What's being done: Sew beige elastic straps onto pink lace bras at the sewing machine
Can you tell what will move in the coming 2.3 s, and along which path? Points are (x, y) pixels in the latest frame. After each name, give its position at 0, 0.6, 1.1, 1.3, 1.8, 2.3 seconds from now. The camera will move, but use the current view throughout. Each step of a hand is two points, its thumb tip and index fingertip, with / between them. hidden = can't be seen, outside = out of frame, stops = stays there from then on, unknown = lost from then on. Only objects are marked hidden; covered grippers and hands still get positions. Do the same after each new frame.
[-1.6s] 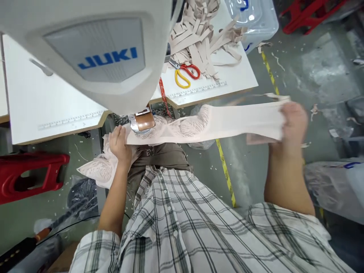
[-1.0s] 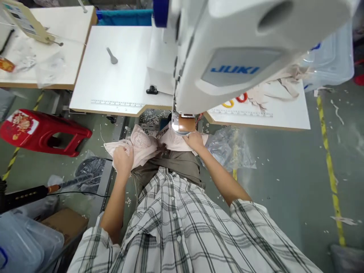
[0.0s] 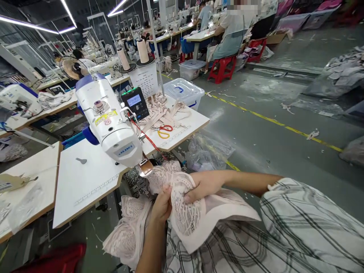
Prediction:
pink lace bra: (191, 209) (185, 173) (183, 171) (182, 176) (182, 183) (193, 178)
left hand: (176, 187)/(180, 186) (166, 176)/(166, 187) (166, 177)/(168, 186) (165, 180)/(166, 189) (165, 185)/(167, 191) (184, 190)/(182, 185)
right hand: (185, 205)/(182, 212) (144, 109)/(148, 104) (142, 110)/(145, 105) (156, 119)/(155, 116) (160, 115)/(160, 117) (182, 194)/(191, 186)

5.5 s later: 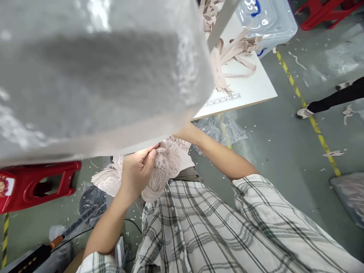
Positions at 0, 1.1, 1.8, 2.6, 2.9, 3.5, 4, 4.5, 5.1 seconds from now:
pink lace bra: (164, 163) (159, 163) (159, 161) (157, 160) (158, 160) (154, 161) (159, 159) (160, 164) (186, 167)
left hand: (154, 151)/(158, 145) (151, 155)/(156, 149) (149, 154)/(152, 146) (147, 150)/(149, 143) (147, 150)/(149, 143) (140, 149)/(143, 144) (146, 146)/(149, 141) (147, 146)/(139, 143) (168, 174)/(161, 180)

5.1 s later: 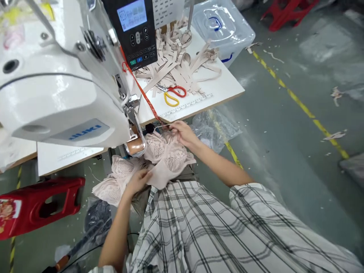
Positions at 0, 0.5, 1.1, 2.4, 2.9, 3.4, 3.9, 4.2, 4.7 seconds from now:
pink lace bra: (169, 163) (158, 156) (150, 177) (151, 185) (144, 182) (147, 178) (148, 175) (148, 175) (149, 172)
beige elastic strap: (169, 129) (161, 144) (149, 166) (141, 172) (141, 167) (144, 160) (147, 158) (148, 158) (144, 153)
left hand: (155, 171)/(151, 178) (119, 163)/(118, 160) (146, 169)/(146, 171) (137, 171)/(138, 175) (137, 167)/(140, 167) (135, 167)/(138, 166) (136, 166)/(139, 165) (137, 165)/(140, 164) (134, 157)/(136, 159)

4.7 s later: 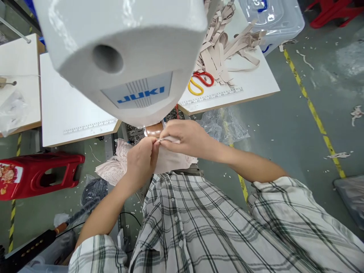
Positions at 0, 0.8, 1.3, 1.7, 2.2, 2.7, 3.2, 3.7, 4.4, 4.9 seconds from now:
pink lace bra: (172, 160) (167, 154) (164, 151) (170, 144) (171, 139) (173, 140) (173, 140) (168, 144) (155, 169) (164, 170)
left hand: (157, 142)/(156, 144) (145, 144)/(152, 134) (145, 144)/(154, 135) (150, 139)/(154, 131) (150, 139)/(154, 133) (151, 139)/(154, 129) (149, 139)/(150, 130) (151, 145)/(151, 141) (135, 150)/(135, 154) (151, 153)/(155, 155)
right hand: (161, 139)/(159, 141) (159, 134)/(155, 131) (163, 139)/(164, 120) (163, 124)/(156, 121) (163, 120)/(152, 115) (165, 119)/(157, 116) (164, 121)/(160, 118) (169, 134)/(169, 137) (143, 148)/(145, 148) (157, 153)/(155, 148)

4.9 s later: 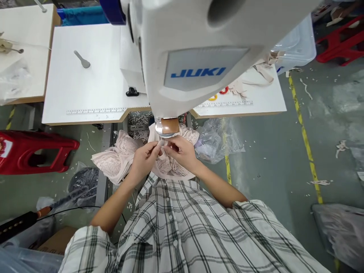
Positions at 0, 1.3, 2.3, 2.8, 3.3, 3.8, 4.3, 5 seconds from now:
pink lace bra: (169, 165) (181, 162) (170, 166) (169, 164) (169, 163) (176, 163) (183, 163) (186, 136)
scissors with red and yellow handles: (219, 93) (215, 82) (182, 155) (182, 155) (183, 155) (214, 96) (235, 77) (235, 77)
left hand: (160, 146)/(163, 150) (164, 141)/(165, 149) (161, 146)/(165, 150) (163, 141)/(163, 150) (159, 140)/(159, 148) (154, 142)/(158, 139) (181, 150)/(173, 157) (168, 133)/(168, 124)
right hand: (165, 148)/(163, 142) (215, 85)/(217, 81) (181, 161)/(179, 151) (180, 167)/(178, 152) (182, 162)/(178, 153) (210, 105)/(211, 99) (187, 156)/(175, 149) (177, 106)/(178, 105)

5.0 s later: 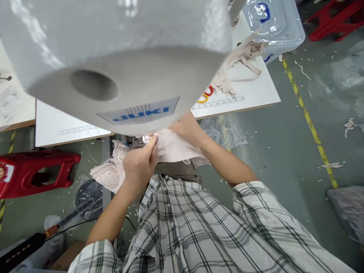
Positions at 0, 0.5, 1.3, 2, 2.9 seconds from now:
right hand: (159, 120)/(161, 118) (156, 116)/(157, 116) (158, 115)/(157, 113) (156, 115)/(157, 115) (174, 129)/(167, 140)

